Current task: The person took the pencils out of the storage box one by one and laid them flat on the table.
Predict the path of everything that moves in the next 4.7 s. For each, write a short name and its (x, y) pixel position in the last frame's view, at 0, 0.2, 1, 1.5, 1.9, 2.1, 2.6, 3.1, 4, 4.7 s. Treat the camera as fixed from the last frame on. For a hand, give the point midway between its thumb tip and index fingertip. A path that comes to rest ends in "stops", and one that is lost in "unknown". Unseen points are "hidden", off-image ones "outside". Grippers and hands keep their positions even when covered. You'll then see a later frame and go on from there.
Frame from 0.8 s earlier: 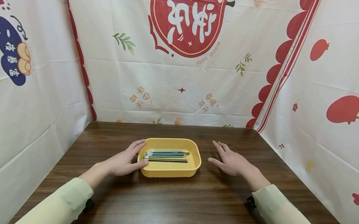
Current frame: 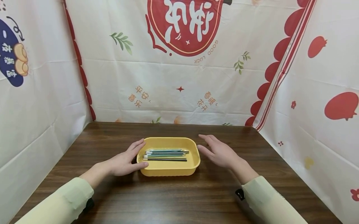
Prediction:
right hand: (204, 141) (196, 142) (175, 150) (175, 158) (175, 160) (176, 161) (175, 161) (175, 161) (175, 159) (171, 157)

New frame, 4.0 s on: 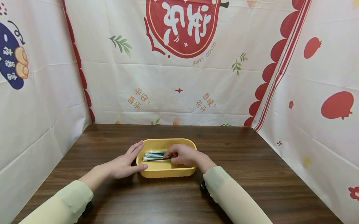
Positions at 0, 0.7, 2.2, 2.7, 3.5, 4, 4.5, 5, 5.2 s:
dark blue pencil: (164, 159) (166, 157) (187, 144) (204, 141) (217, 138) (217, 141) stops
right hand: (174, 160) (170, 157) (193, 145) (211, 141) (222, 138) (221, 141) stops

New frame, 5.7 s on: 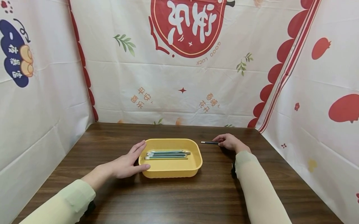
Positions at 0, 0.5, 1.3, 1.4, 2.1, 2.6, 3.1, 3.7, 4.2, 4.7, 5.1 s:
right hand: (222, 143) (223, 138) (209, 138) (205, 139) (183, 144) (175, 150) (172, 155) (172, 161) (173, 162) (173, 161) (170, 159)

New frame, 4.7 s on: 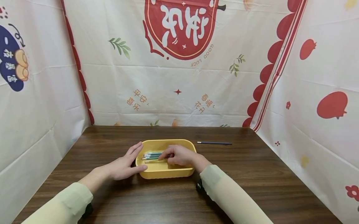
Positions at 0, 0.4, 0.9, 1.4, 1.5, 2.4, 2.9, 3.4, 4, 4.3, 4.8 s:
yellow pencil: (164, 161) (163, 159) (167, 154) (177, 143) (184, 141) (212, 142) (215, 147) stops
right hand: (170, 161) (167, 160) (168, 155) (181, 143) (187, 142) (215, 141) (218, 147) stops

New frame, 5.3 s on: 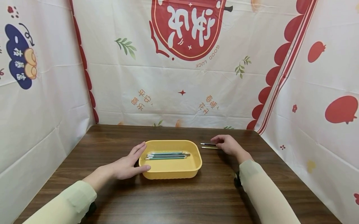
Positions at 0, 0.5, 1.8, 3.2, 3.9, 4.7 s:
right hand: (220, 143) (206, 138) (173, 152) (173, 162) (174, 162) (171, 158)

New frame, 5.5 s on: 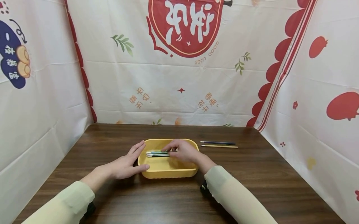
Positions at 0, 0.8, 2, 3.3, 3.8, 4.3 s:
green pencil: (169, 152) (195, 140) (219, 151) stops
right hand: (171, 153) (199, 141) (222, 151) (224, 149) (220, 146) (207, 140)

